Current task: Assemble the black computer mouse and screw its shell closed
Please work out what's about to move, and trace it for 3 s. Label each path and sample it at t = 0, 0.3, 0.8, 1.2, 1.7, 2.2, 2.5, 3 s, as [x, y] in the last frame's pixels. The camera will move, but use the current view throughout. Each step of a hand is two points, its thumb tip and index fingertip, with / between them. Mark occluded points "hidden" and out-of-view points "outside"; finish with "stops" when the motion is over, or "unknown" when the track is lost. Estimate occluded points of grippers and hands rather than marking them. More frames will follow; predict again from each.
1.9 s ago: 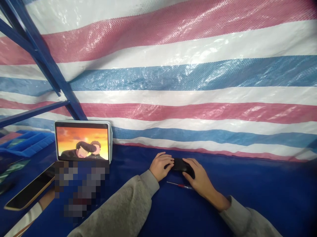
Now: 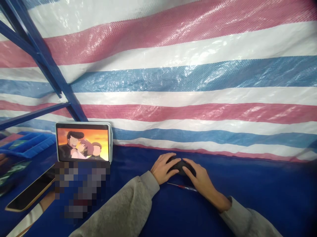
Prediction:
small red and clear screwdriver: [183, 187] [183, 187] [187, 180] [189, 153] [192, 155] [191, 157] [191, 158] hidden
left hand: [178, 169]/[180, 158] [179, 171]/[180, 160] [178, 168]/[181, 160] [178, 170]/[182, 162] stops
right hand: [185, 167]/[183, 159] [190, 168]/[193, 172] [195, 175]/[191, 177] [191, 148]/[191, 153] [193, 150]/[192, 157] [189, 147]/[191, 155] [188, 149]/[188, 151] [192, 155]/[184, 155]

